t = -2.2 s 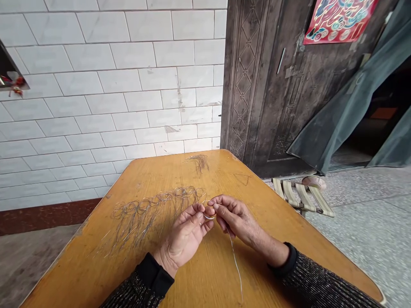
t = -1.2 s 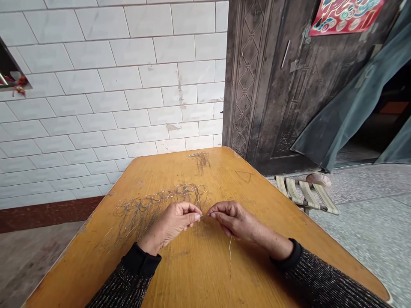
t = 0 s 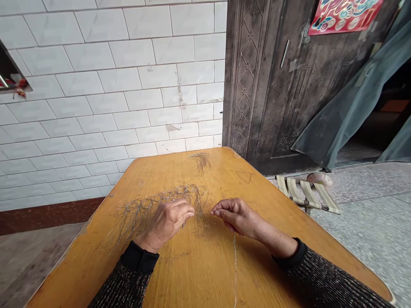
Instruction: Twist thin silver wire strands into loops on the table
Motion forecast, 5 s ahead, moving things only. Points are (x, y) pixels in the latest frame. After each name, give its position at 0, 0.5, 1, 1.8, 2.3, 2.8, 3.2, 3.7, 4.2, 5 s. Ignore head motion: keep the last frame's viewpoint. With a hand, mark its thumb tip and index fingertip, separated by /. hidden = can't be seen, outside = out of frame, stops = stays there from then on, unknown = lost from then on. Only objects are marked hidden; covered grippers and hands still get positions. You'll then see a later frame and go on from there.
thin silver wire strand: (234, 235) (235, 227) (231, 231) (226, 235) (223, 237) (223, 244) (222, 245) (220, 242) (218, 242) (215, 239)
left hand: (193, 214)/(198, 218) (181, 205)/(184, 210) (201, 215)/(208, 216) (204, 217)/(205, 218) (193, 209)/(199, 210) (198, 211)/(201, 216) (201, 216)/(202, 222) (193, 212)/(200, 219) (196, 216)/(202, 222) (198, 208)/(195, 219)
right hand: (213, 212)/(213, 219) (217, 203)/(219, 210) (212, 207)/(215, 215) (210, 213)/(211, 221) (209, 221)/(208, 225) (206, 227)/(207, 231) (207, 229)/(207, 234) (206, 228)/(203, 232) (209, 238)/(211, 247) (201, 232)/(207, 242)

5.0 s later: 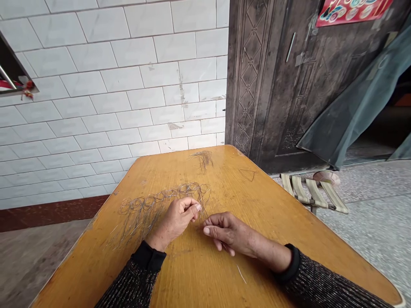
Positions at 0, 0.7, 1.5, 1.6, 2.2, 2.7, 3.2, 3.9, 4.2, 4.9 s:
thin silver wire strand: (217, 237) (214, 242) (203, 228) (203, 228) (201, 224) (218, 233) (222, 237) (224, 235) (223, 237) (226, 231)
left hand: (200, 206)/(198, 217) (203, 207)/(199, 217) (193, 199)/(189, 209) (192, 199)/(189, 209) (189, 196)/(186, 207) (198, 199)/(204, 203) (206, 220)/(206, 217) (197, 218)/(203, 219) (195, 214)/(201, 218) (192, 211)/(194, 216)
right hand: (203, 229)/(209, 239) (200, 228)/(199, 234) (202, 227)/(199, 238) (201, 229)/(199, 239) (201, 234)/(204, 246) (206, 216)/(210, 220) (208, 209)/(214, 219) (210, 208)/(215, 216) (209, 211)/(213, 219) (212, 206)/(217, 214)

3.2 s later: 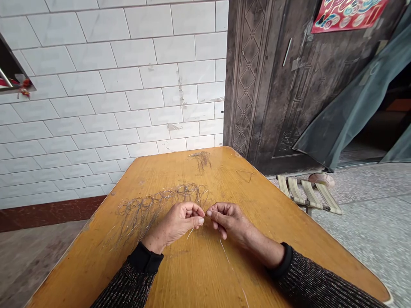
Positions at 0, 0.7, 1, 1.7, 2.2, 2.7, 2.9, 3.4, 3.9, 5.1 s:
thin silver wire strand: (219, 237) (221, 236) (220, 237) (223, 232) (223, 232) (227, 218) (228, 216) (228, 213) (221, 210) (212, 215)
left hand: (204, 221)/(204, 218) (195, 218)/(200, 219) (193, 215)/(199, 219) (189, 211)/(192, 216) (187, 209)/(188, 217) (178, 200)/(179, 205) (206, 215)/(208, 219) (234, 254)/(233, 255) (232, 244)/(231, 246) (211, 213)/(211, 216)
right hand: (205, 210)/(212, 220) (208, 209)/(212, 217) (207, 211)/(210, 219) (210, 206)/(214, 214) (211, 207)/(215, 214) (218, 194)/(224, 204) (222, 188)/(226, 197) (222, 190)/(225, 199) (221, 188)/(219, 198) (209, 206)/(211, 216)

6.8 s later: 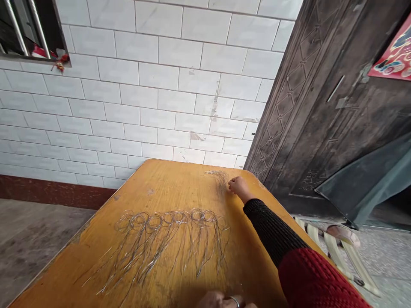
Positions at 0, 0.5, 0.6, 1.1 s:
right hand: (227, 180)/(229, 185) (242, 193)/(242, 202) (243, 203)/(244, 211) (235, 224)/(232, 226)

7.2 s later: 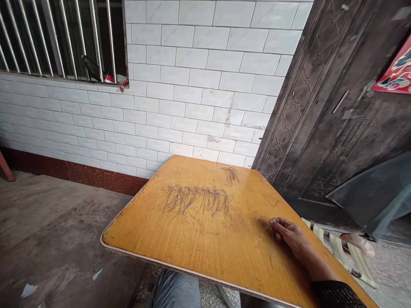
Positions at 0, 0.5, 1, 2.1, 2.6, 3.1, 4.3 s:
thin silver wire strand: (270, 233) (271, 231) (261, 221) (256, 214) (260, 216) (253, 205) (257, 221)
right hand: (268, 220)/(272, 231) (268, 221)/(272, 230) (258, 199)/(261, 208) (252, 203)/(247, 200) (255, 206)/(249, 202) (254, 209)/(248, 206) (248, 210)/(241, 206)

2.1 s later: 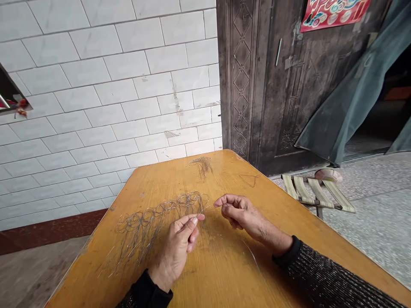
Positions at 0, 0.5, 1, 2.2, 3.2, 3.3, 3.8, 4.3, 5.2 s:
thin silver wire strand: (231, 224) (237, 222) (225, 211) (236, 233) (234, 247) (233, 246) (214, 258) (213, 257) (209, 276)
left hand: (198, 217)/(203, 218) (199, 228)/(201, 221) (192, 224)/(195, 234) (191, 222)/(194, 227) (199, 226)/(204, 232) (196, 224)/(200, 230) (192, 223)/(195, 233) (190, 223)/(194, 232) (198, 234)/(199, 242)
right hand: (222, 211)/(217, 207) (228, 211)/(220, 208) (228, 215)/(221, 213) (220, 223)/(213, 217) (208, 228)/(211, 224) (207, 227)/(210, 225) (205, 250)/(207, 247) (196, 247)/(203, 242) (195, 252)/(203, 253)

